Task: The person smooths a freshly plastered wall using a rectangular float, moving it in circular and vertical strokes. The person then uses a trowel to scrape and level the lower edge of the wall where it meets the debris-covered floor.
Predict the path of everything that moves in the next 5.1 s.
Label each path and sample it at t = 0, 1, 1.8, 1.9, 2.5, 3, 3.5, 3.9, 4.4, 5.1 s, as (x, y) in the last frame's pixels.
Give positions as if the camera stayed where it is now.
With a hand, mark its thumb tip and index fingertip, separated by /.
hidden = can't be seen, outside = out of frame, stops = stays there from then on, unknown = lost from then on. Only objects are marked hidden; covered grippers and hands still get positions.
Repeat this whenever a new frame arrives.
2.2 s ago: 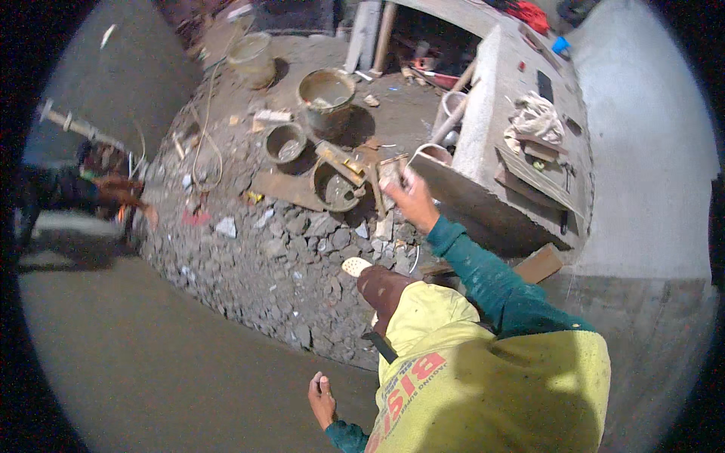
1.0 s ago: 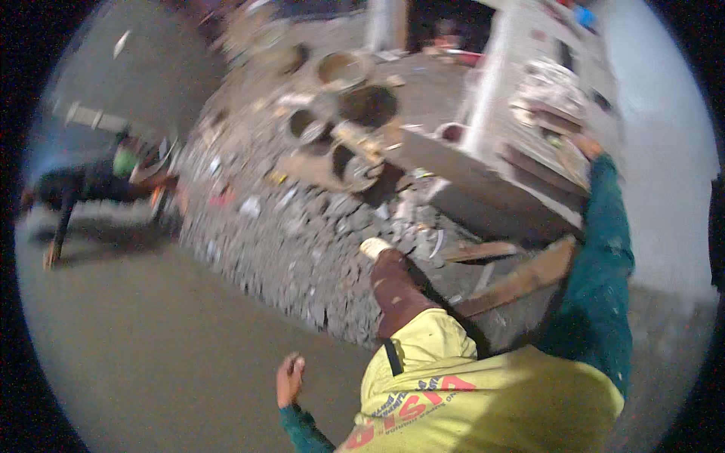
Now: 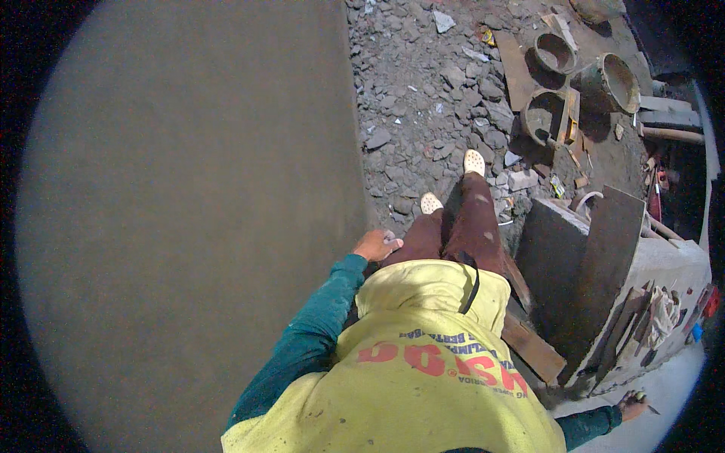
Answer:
metal trowel: (647, 404) (398, 135) (357, 89) (352, 80) (343, 61) (343, 60) (344, 69) (345, 79) (348, 94) (351, 113)
left hand: (401, 243)/(390, 244) (393, 188)/(391, 186) (381, 174)/(375, 171) (383, 172)/(378, 169) (373, 168)/(366, 165) (374, 170)/(367, 167) (375, 175)/(368, 171) (377, 177)/(370, 172) (377, 180)/(371, 172) (384, 189)/(375, 179)
right hand: (648, 394)/(645, 389) (399, 151)/(401, 157) (361, 96)/(357, 97) (356, 88)/(353, 88) (347, 70)/(344, 67) (347, 70)/(343, 69) (347, 79)/(345, 78) (349, 89)/(347, 88) (353, 103)/(350, 101) (357, 122)/(353, 120)

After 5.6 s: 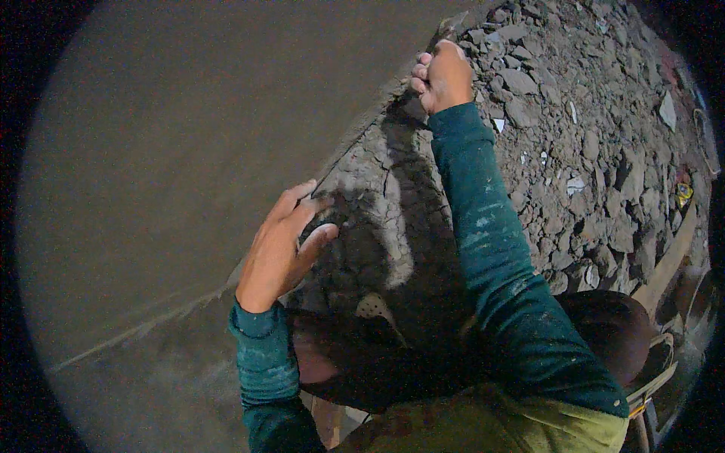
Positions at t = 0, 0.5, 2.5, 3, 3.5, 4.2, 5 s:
metal trowel: (449, 28) (422, 56) (285, 216) (270, 238) (283, 262) (258, 251) (301, 197)
left hand: (329, 230)/(323, 201) (285, 294)/(282, 258) (258, 287)/(249, 279) (251, 284)/(244, 278) (251, 277)/(245, 272) (253, 275)/(248, 272) (248, 276)/(243, 275)
right hand: (441, 42)/(435, 40) (423, 70)/(420, 69) (287, 235)/(285, 232) (268, 265)/(270, 267) (315, 277)/(317, 268) (279, 248)/(275, 231) (336, 185)/(328, 171)

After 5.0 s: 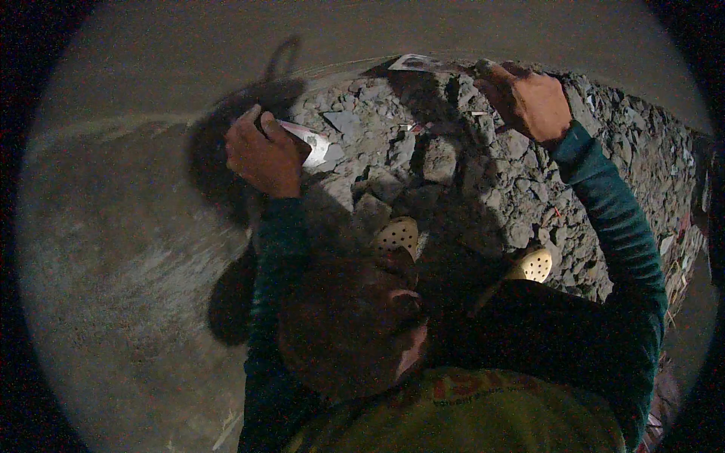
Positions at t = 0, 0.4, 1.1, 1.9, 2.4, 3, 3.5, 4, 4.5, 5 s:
metal trowel: (428, 65) (429, 70) (484, 70) (480, 76) (478, 74) (481, 71) (471, 70) (458, 68) (455, 68) (452, 68)
right hand: (492, 90)/(491, 71) (494, 94)/(489, 70) (547, 98)/(541, 76) (519, 99)/(515, 90) (519, 95)/(512, 90) (524, 88)/(512, 82) (513, 90)/(505, 83) (499, 88)/(493, 83) (494, 89)/(491, 82) (492, 89)/(482, 78)

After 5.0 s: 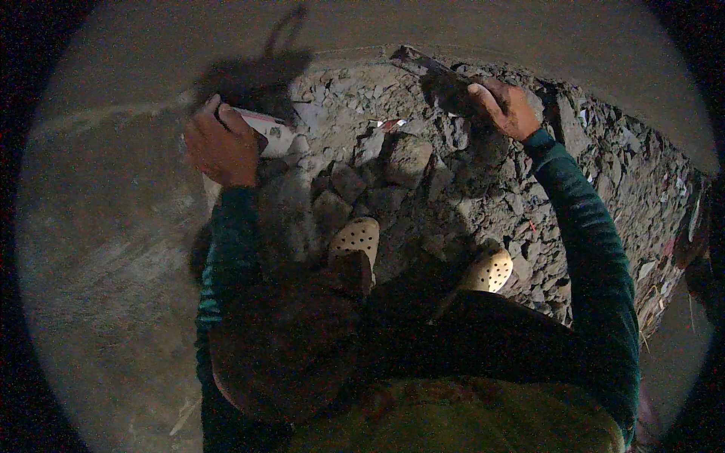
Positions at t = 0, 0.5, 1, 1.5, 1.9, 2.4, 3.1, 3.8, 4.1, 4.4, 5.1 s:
metal trowel: (435, 65) (440, 66) (436, 65) (414, 64) (408, 66) (385, 66) (389, 65) (380, 71) (362, 68) (373, 67) (364, 68)
right hand: (476, 91)/(468, 78) (479, 94)/(476, 89) (476, 87)/(470, 80) (454, 87)/(451, 77) (445, 90)/(446, 80) (422, 85)/(424, 80) (427, 85)/(430, 78) (415, 88)/(414, 84) (408, 88)/(406, 78) (411, 87)/(414, 85) (401, 86)/(396, 78)

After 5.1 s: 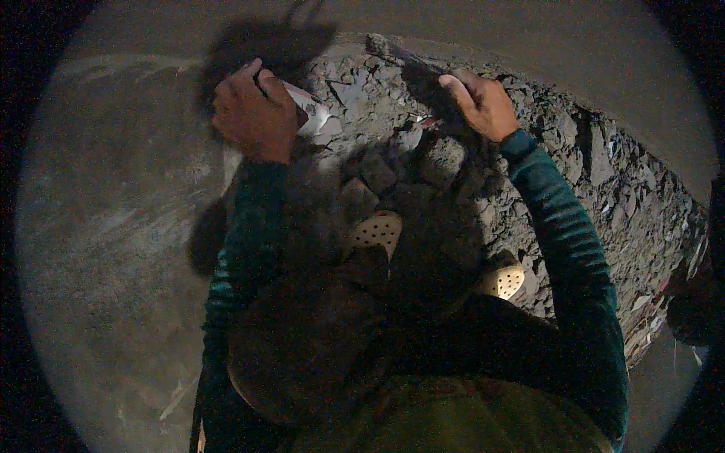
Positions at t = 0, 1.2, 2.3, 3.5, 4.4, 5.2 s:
metal trowel: (411, 59) (385, 56) (389, 83) (529, 333) (562, 367) (571, 371)
long thin wooden plank: hidden hidden hidden (559, 356) (559, 356) (571, 386)
left hand: (266, 72)/(255, 63) (269, 71)/(257, 62) (267, 74)/(254, 66) (338, 8)/outside (511, 149)/(488, 121) (434, 112)/(435, 102)
right hand: (448, 85)/(442, 75) (420, 78)/(417, 70) (427, 105)/(430, 100) (521, 339)/(513, 333) (552, 354)/(544, 368) (555, 370)/(554, 382)

